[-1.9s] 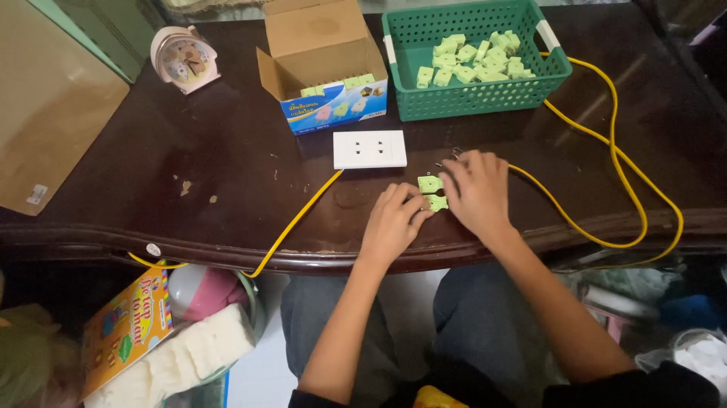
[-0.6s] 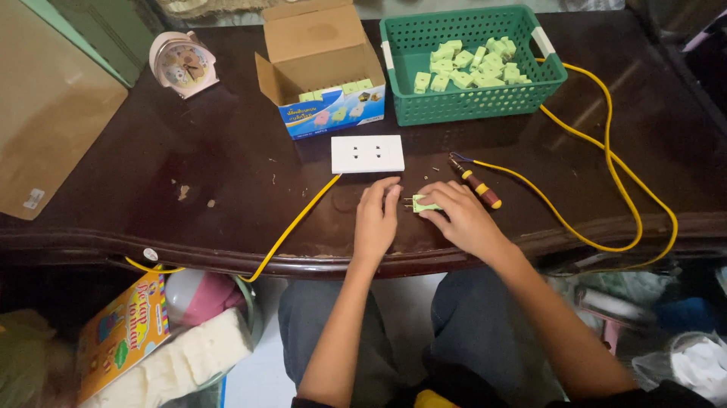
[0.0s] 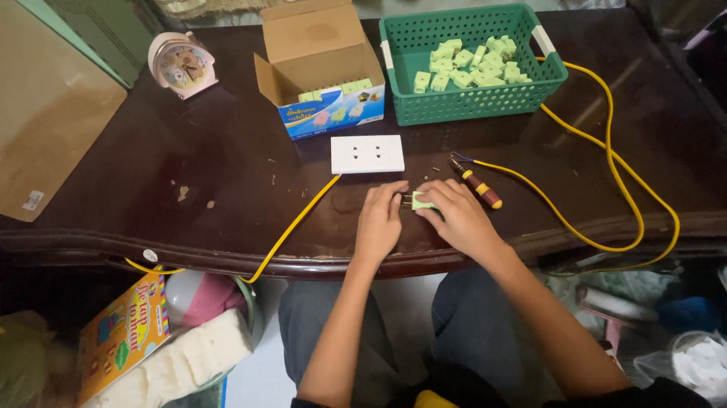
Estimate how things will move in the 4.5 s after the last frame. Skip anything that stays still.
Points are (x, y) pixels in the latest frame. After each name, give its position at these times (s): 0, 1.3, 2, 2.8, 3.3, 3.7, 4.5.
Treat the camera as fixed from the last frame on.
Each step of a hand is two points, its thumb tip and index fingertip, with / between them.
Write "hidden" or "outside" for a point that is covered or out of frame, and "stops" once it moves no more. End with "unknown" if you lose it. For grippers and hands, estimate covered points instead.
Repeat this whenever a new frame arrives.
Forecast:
light green two-pin plug: (423, 202) (421, 187) (424, 171) (401, 167) (402, 169) (404, 170) (409, 174)
left hand: (398, 198)/(408, 185) (422, 189)/(415, 189) (429, 186)/(426, 172) (401, 176)/(399, 165) (403, 178)/(401, 167) (404, 179)/(402, 168) (403, 180)/(409, 172)
right hand: (420, 211)/(420, 202) (421, 190)/(419, 174) (432, 184)/(428, 172) (434, 173)/(439, 169) (438, 174)/(446, 176) (416, 175)/(420, 173) (409, 172)/(425, 166)

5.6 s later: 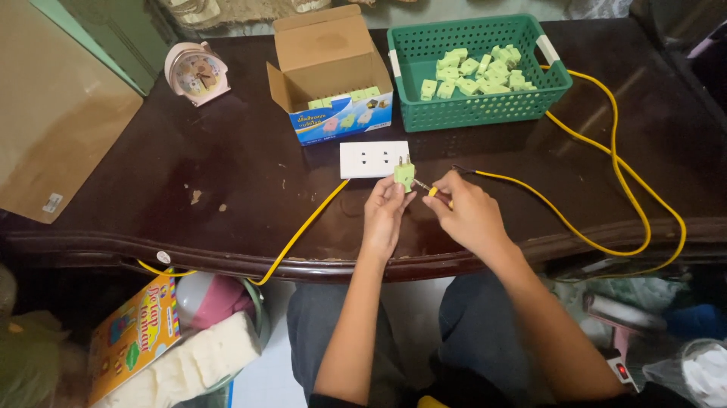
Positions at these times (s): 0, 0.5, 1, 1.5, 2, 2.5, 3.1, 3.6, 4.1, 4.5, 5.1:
right hand: (430, 203)/(438, 190) (430, 202)/(434, 189) (423, 198)/(434, 182) (426, 189)/(427, 196) (417, 204)/(428, 196) (419, 209)/(434, 189) (416, 204)/(425, 185) (420, 200)/(429, 194) (423, 205)/(434, 194) (430, 192)/(426, 209) (432, 188)/(427, 214)

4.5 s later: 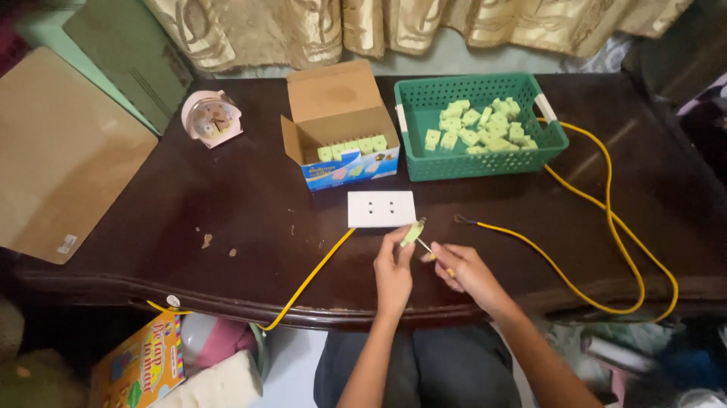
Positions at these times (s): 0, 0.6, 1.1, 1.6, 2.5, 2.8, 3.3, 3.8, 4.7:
right hand: (432, 243)/(428, 258) (434, 239)/(429, 264) (431, 248)/(435, 263) (432, 253)/(436, 259) (429, 247)/(431, 261) (434, 243)/(431, 265) (428, 262)/(432, 265) (433, 245)/(427, 271) (436, 247)/(429, 270)

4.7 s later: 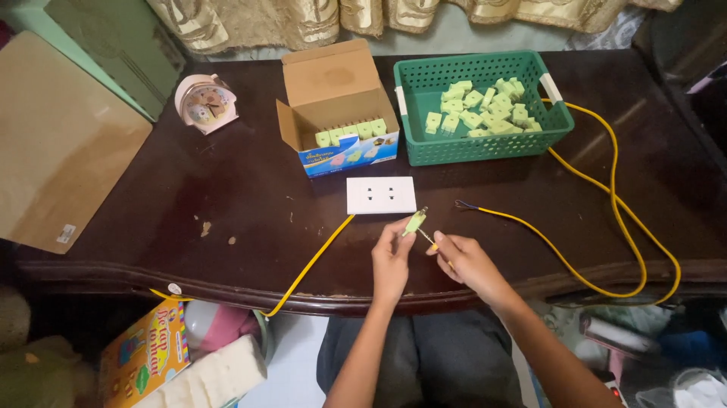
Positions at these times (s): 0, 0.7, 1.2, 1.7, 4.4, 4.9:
light green two-pin plug: (415, 222) (400, 220) (375, 132) (376, 130) (379, 120) (379, 120)
red and yellow screwdriver: (440, 253) (451, 240) (455, 236) stops
left hand: (411, 233)/(413, 220) (396, 228)/(391, 209) (376, 139)/(364, 130) (365, 123)/(362, 119) unknown
right hand: (438, 234)/(431, 257) (438, 231)/(440, 236) (443, 231)/(445, 231) (448, 232)/(448, 232) stops

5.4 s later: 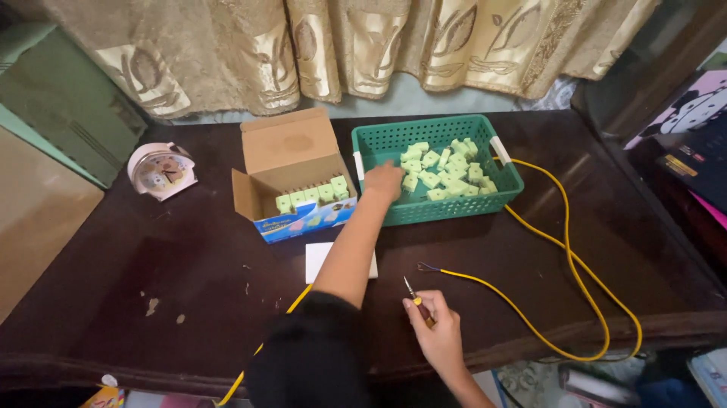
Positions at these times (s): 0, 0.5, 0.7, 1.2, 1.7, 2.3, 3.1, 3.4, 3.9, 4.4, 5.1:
red and yellow screwdriver: (421, 307) (419, 307) (419, 308) (423, 296) (432, 289) (409, 277) (394, 284) stops
light green two-pin plug: (389, 191) (390, 197) (391, 198) (413, 192) (380, 302) (385, 300) (387, 302) stops
left hand: (390, 185)/(402, 177) (379, 197)/(383, 191) (377, 192)/(383, 188) (420, 204)/(413, 173) (375, 302)/(382, 298) (393, 310)/(385, 290) (393, 313)/(386, 293) stops
right hand: (407, 303)/(413, 301) (406, 304)/(412, 303) (405, 304)/(412, 301) (409, 294)/(416, 285) (427, 294)/(433, 284) (407, 270)/(412, 257) (396, 280)/(388, 263) (398, 273)/(384, 246) (391, 274)/(384, 266) (387, 284)/(393, 262) (396, 271)/(394, 265)

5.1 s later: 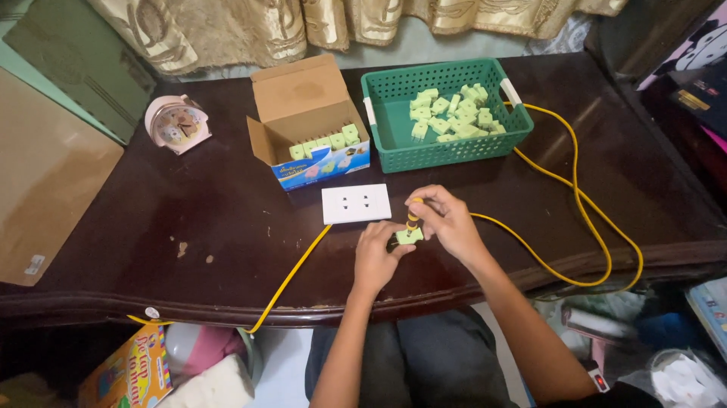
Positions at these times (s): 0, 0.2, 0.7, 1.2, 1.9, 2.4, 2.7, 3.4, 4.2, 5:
right hand: (415, 204)/(413, 199) (415, 205)/(412, 199) (398, 219)/(405, 202) (417, 208)/(405, 202) (417, 209)/(428, 198) (420, 208)/(424, 200) (411, 209)/(412, 200) (416, 208)/(404, 205) (412, 219)/(416, 203) (412, 215)/(417, 202)

